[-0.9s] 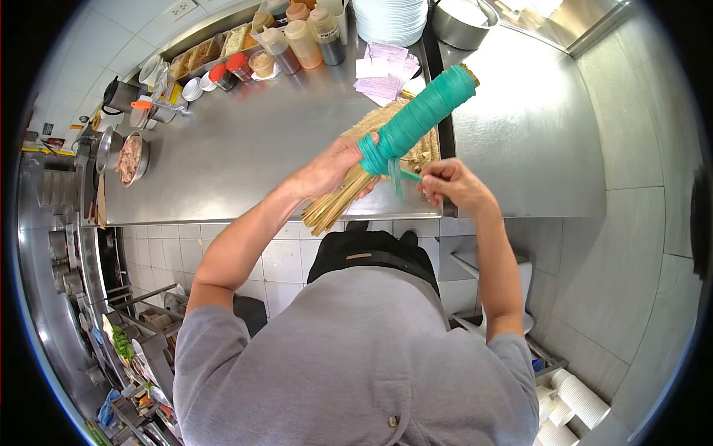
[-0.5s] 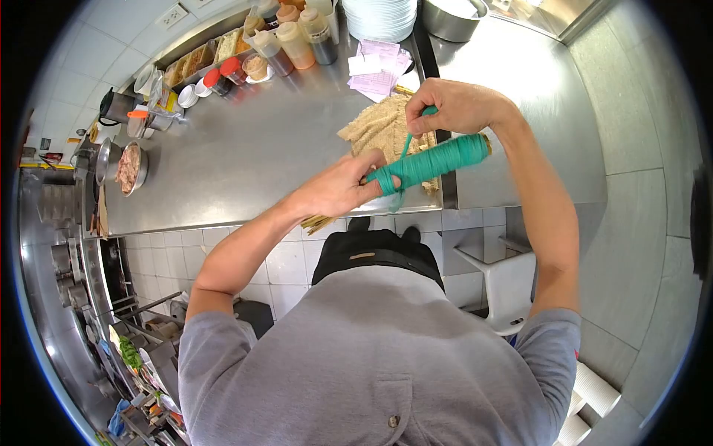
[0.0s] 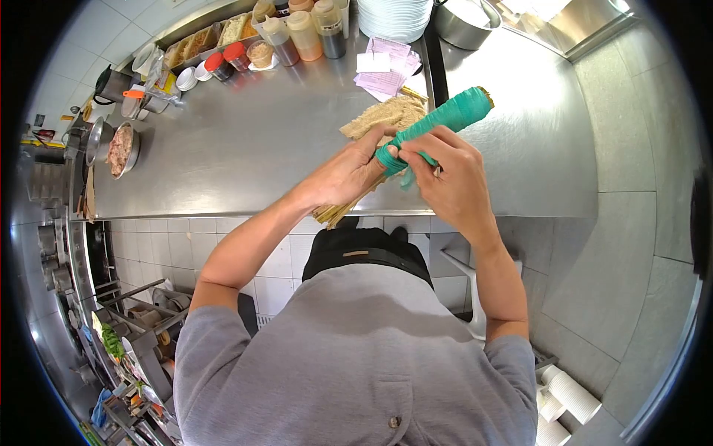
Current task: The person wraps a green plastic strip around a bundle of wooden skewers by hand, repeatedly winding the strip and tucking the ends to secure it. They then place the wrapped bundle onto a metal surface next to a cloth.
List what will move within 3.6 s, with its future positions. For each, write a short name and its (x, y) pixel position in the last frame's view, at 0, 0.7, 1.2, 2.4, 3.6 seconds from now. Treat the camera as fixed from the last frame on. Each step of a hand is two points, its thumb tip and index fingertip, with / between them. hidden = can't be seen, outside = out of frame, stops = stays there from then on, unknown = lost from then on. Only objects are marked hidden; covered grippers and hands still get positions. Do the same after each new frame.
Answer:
bundle of wooden skewers: (401, 154) (419, 146) (430, 145) (450, 143) (473, 122)
green plastic strip: (410, 163) (416, 159) (415, 158) (428, 159) (468, 134)
left hand: (399, 149)/(401, 140) (417, 145)/(415, 148) (403, 153)/(388, 154) (421, 159)/(423, 169) (466, 163)/(460, 174)
right hand: (408, 154)/(411, 152) (428, 155)/(444, 137) (426, 145)/(431, 133) (452, 124)/(469, 115) (546, 102)/(553, 103)

